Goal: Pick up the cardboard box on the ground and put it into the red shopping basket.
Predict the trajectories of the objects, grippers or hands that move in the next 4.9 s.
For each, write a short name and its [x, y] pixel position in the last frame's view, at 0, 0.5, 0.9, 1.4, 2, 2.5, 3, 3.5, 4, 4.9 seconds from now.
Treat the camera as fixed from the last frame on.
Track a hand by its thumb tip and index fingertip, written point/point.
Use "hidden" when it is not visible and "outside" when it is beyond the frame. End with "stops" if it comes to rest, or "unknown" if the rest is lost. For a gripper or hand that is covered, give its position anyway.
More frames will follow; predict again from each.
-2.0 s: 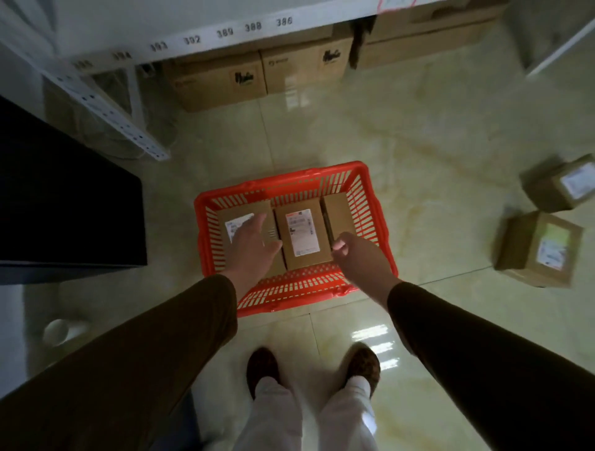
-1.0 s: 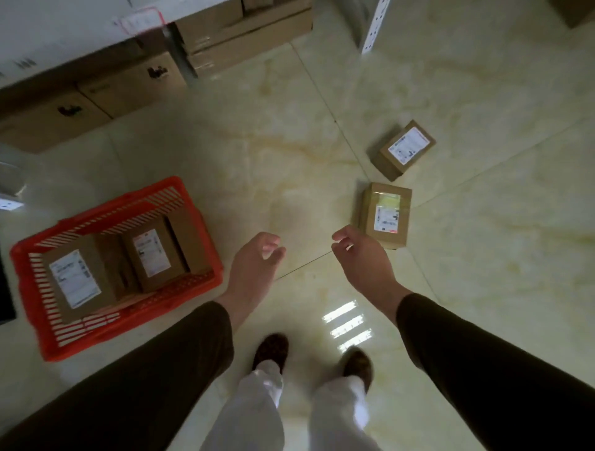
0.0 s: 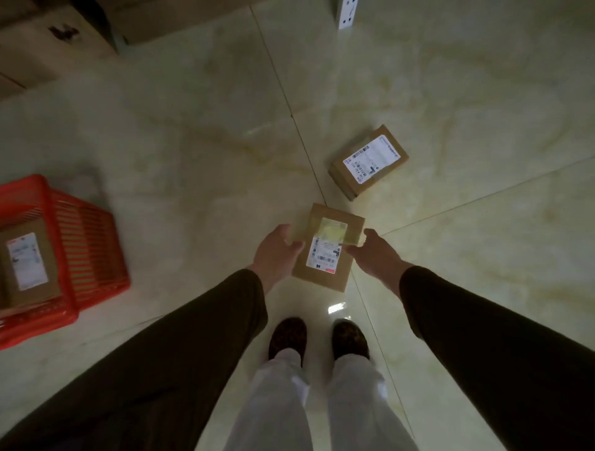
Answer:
cardboard box with yellow-taped label: [327, 247] [324, 242] [267, 209] [122, 241] outside outside outside outside outside outside
left hand: [302, 239]/[289, 226] [307, 238]/[308, 232] [228, 226]/[220, 197] [18, 290]/[22, 269] outside outside outside outside outside outside
right hand: [349, 247]/[364, 235] [342, 237]/[346, 234] [296, 201]/[292, 175] [91, 237]/[114, 195] outside outside outside outside/[10, 281] outside/[30, 254] [8, 293]/[14, 290]

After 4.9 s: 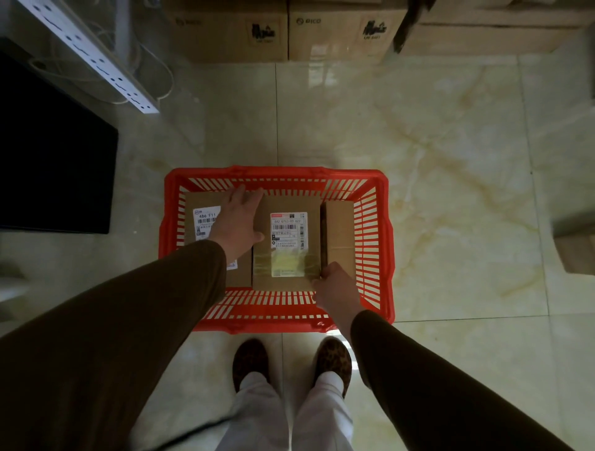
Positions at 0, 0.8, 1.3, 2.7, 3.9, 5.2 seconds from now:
small cardboard box with white label: [578, 252] [578, 252] [578, 252] [578, 252] outside [427, 265]
left hand: [262, 234]/[257, 185] [279, 240]/[271, 187] [448, 266]/[437, 229] outside outside [441, 306]/[414, 273]
right hand: [316, 276]/[321, 275] [339, 266]/[345, 252] [524, 276]/[524, 261] outside outside [528, 275]/[548, 220]

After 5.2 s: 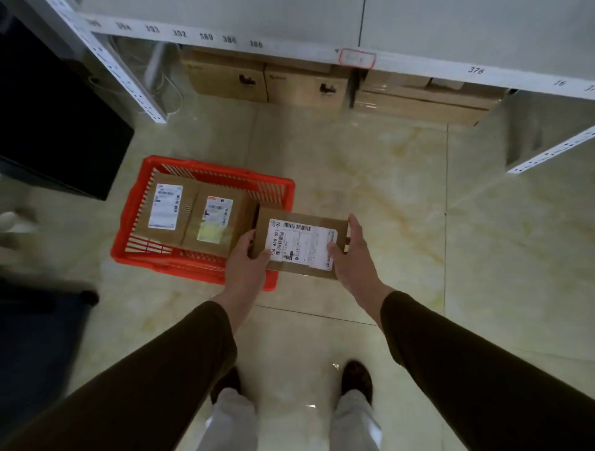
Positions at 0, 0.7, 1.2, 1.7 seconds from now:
small cardboard box with white label: [300, 245] [254, 227] [250, 219] [261, 221]
left hand: [267, 249]/[260, 229] [225, 215]/[225, 204] [229, 199]/[234, 186] [247, 197]/[252, 181]
right hand: [330, 242]/[352, 211] [273, 242]/[297, 230] [255, 243]/[276, 240] [260, 246]/[273, 252]

